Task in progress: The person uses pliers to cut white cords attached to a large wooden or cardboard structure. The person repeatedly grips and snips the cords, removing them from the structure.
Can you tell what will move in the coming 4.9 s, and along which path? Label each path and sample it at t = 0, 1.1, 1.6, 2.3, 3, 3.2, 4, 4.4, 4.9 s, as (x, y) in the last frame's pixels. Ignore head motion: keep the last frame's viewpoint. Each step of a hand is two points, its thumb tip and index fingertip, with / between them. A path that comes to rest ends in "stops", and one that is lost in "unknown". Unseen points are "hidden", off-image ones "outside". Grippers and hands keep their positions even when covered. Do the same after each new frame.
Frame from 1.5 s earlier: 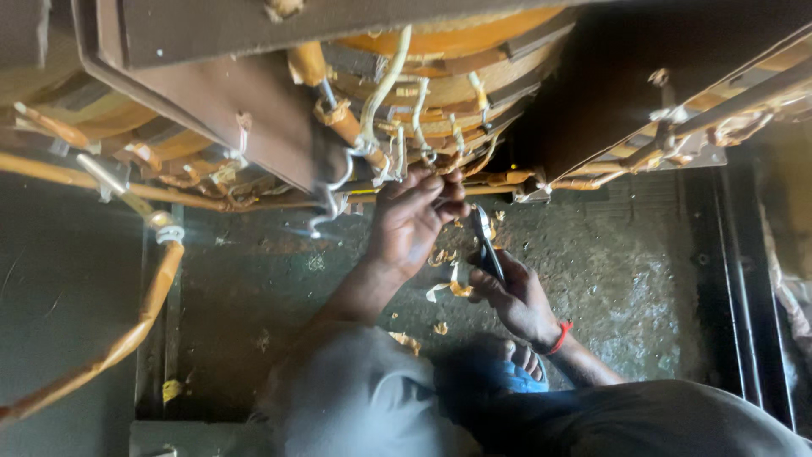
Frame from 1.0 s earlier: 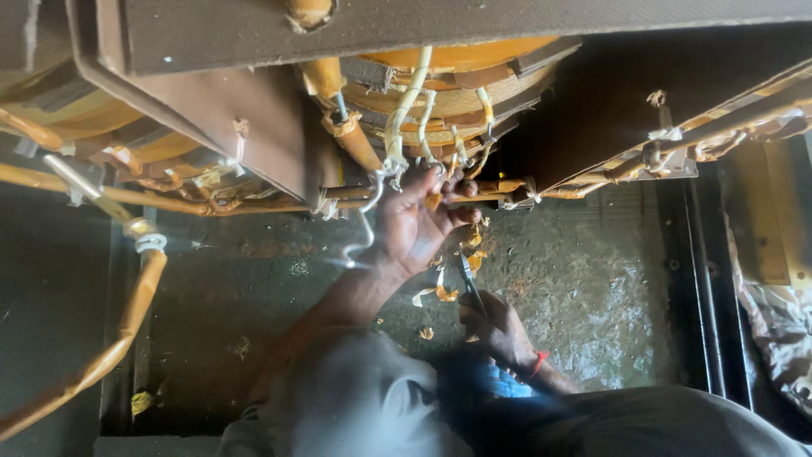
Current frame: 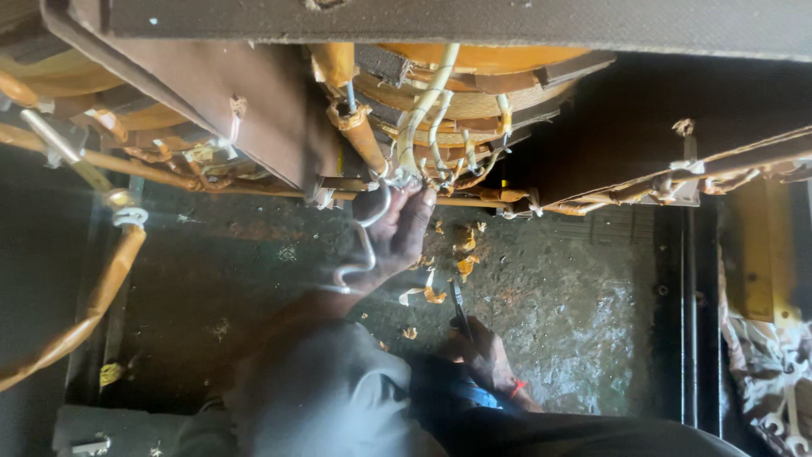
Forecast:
metal cutting pliers: (459, 308) (451, 303) (466, 297) (455, 281) (450, 259) (445, 243) (437, 235) (441, 231) (431, 281)
left hand: (427, 195)/(427, 215) (417, 205)/(425, 202) (434, 192)/(438, 205) (417, 197)/(434, 192) (420, 180)/(445, 187) (427, 181)/(452, 187) (429, 191)/(444, 190) stops
right hand: (451, 331)/(450, 321) (445, 327)/(444, 318) (461, 319)/(464, 305) (451, 315)/(455, 309) (476, 320)/(467, 305) (466, 302)/(440, 257) (444, 264)/(430, 259) (434, 258)/(406, 274) (421, 292)/(424, 281)

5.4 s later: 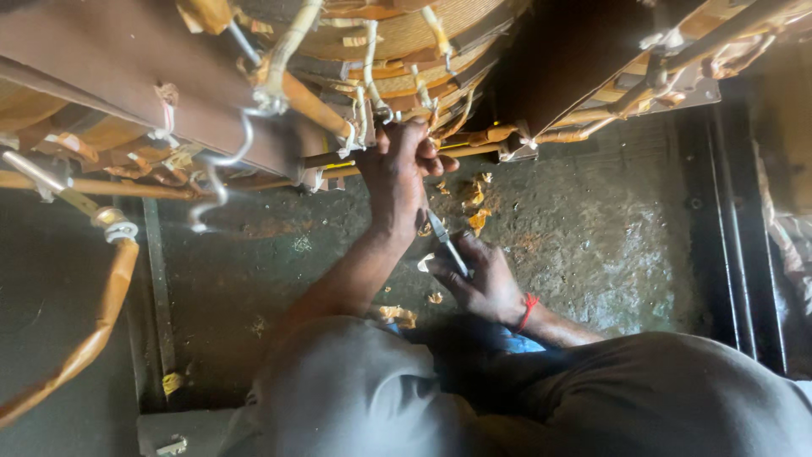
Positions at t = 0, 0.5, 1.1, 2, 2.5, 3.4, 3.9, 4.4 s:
metal cutting pliers: (445, 241) (448, 249) (479, 231) (492, 186) (483, 194) (479, 183) (501, 168) (490, 195)
left hand: (419, 126)/(422, 132) (419, 130)/(422, 135) (440, 207)/(448, 215) (407, 118)/(438, 135) (409, 117)/(413, 114) (424, 125)/(422, 118) (421, 115)/(454, 126) (445, 131)/(445, 146)
right hand: (434, 271)/(440, 257) (438, 275)/(441, 257) (462, 255)/(474, 246) (481, 219)/(503, 198) (472, 228)/(492, 215) (471, 217)/(485, 199) (488, 214)/(500, 210) (484, 231)/(495, 231)

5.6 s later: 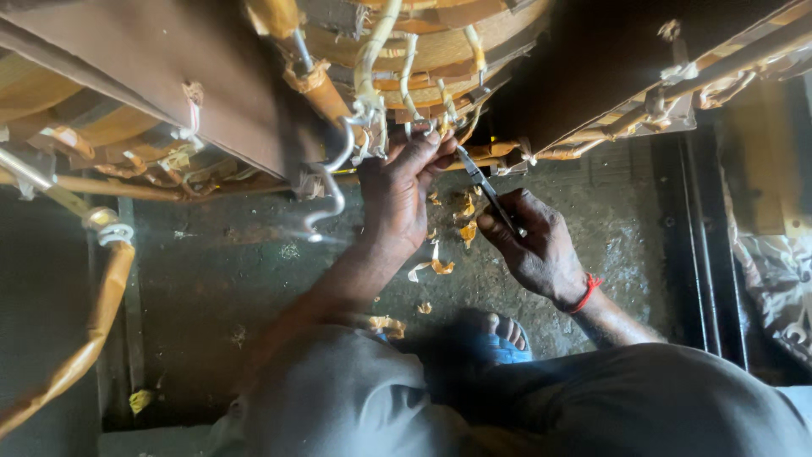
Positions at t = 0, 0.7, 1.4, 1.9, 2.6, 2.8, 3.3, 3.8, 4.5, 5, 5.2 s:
metal cutting pliers: (483, 185) (482, 173) (478, 185) (473, 172) (478, 186) (474, 194) (471, 200) (471, 185) (469, 213) (457, 192) (472, 180)
right hand: (483, 223)/(491, 215) (477, 208)/(487, 187) (485, 226)/(492, 227) (489, 208)/(487, 211) (484, 227)/(495, 220) (474, 230)/(484, 223) (511, 207)/(503, 231) (507, 205)/(505, 226) (509, 233)/(482, 246) (493, 208)/(485, 229) (513, 228)/(506, 209)

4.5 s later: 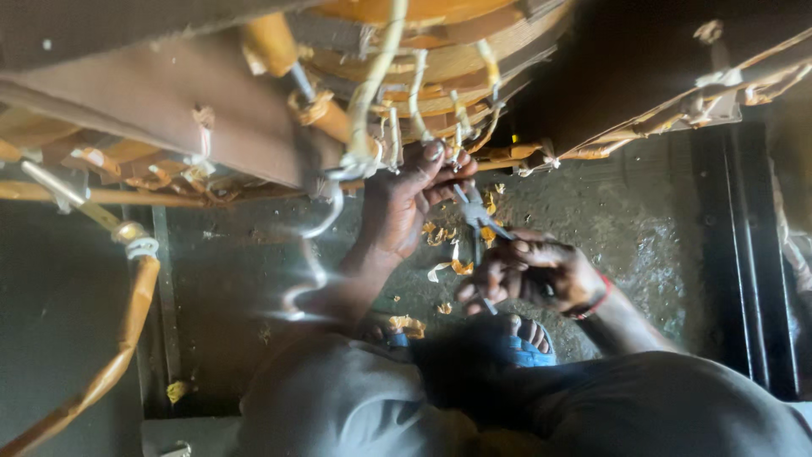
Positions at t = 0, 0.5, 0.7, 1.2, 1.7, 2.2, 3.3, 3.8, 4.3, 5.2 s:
metal cutting pliers: (480, 226) (468, 202) (485, 187) (493, 223) (474, 211) (470, 203) (462, 289) (470, 275) (491, 237) (476, 207)
left hand: (431, 156)/(450, 155) (426, 154)/(438, 148) (431, 153)/(434, 144) (432, 157)/(452, 154) (428, 156)/(437, 151) (434, 157)/(441, 154) (406, 165)/(411, 191) (474, 206)/(450, 147) (464, 202)/(460, 151) (468, 194)/(464, 152)
right hand: (521, 247)/(493, 260) (506, 219)/(496, 241) (528, 237)/(520, 218) (502, 260)/(486, 267) (521, 223)/(521, 254) (489, 254)/(481, 255) (471, 312)/(488, 311) (477, 306)/(483, 310) (516, 284)/(514, 284) (518, 259)/(463, 205)

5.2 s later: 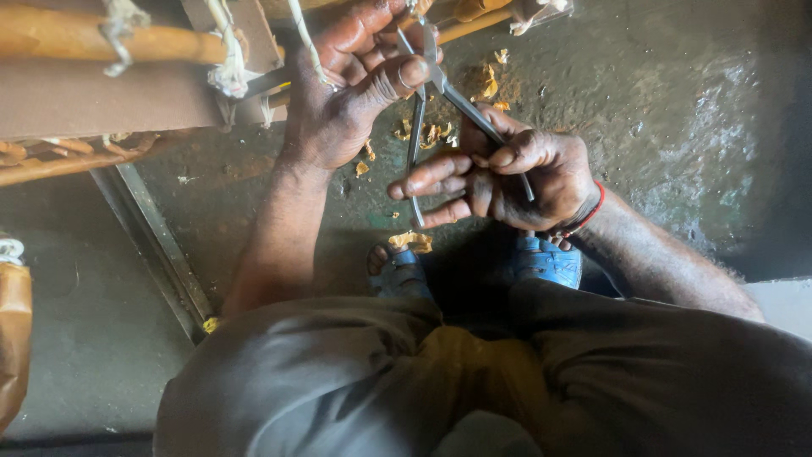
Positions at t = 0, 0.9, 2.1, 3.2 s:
metal cutting pliers: (435, 91) (438, 92) (442, 100) (450, 108)
left hand: (418, 74)/(407, 6) (413, 67)/outside (420, 64)/outside (463, 106)/outside
right hand: (499, 159)/(424, 92) (498, 150)/(468, 148) (483, 180)/(401, 152) (456, 161)/(459, 118)

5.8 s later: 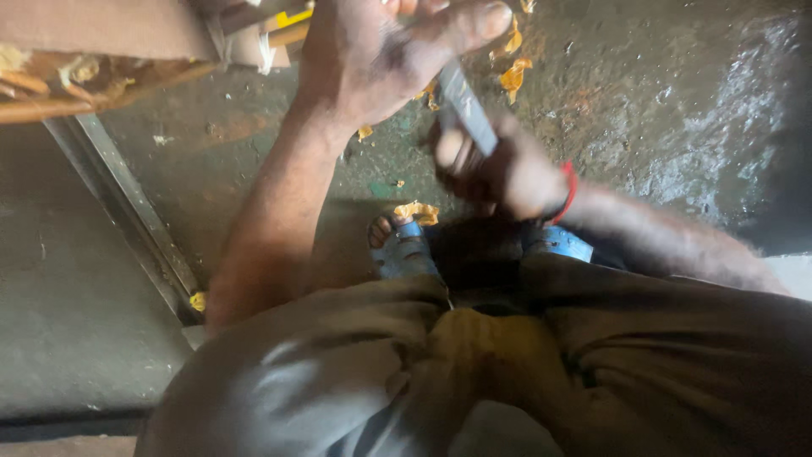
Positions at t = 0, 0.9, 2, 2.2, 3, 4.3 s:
metal cutting pliers: (466, 112) (492, 15) outside outside (528, 28) outside
left hand: (478, 27)/(436, 14) outside outside outside (448, 7)/outside outside
right hand: (437, 158)/(421, 152) (499, 118)/(501, 94) (629, 57)/(550, 41) (603, 46)/(542, 42) (532, 94)/(542, 41) (599, 34)/outside

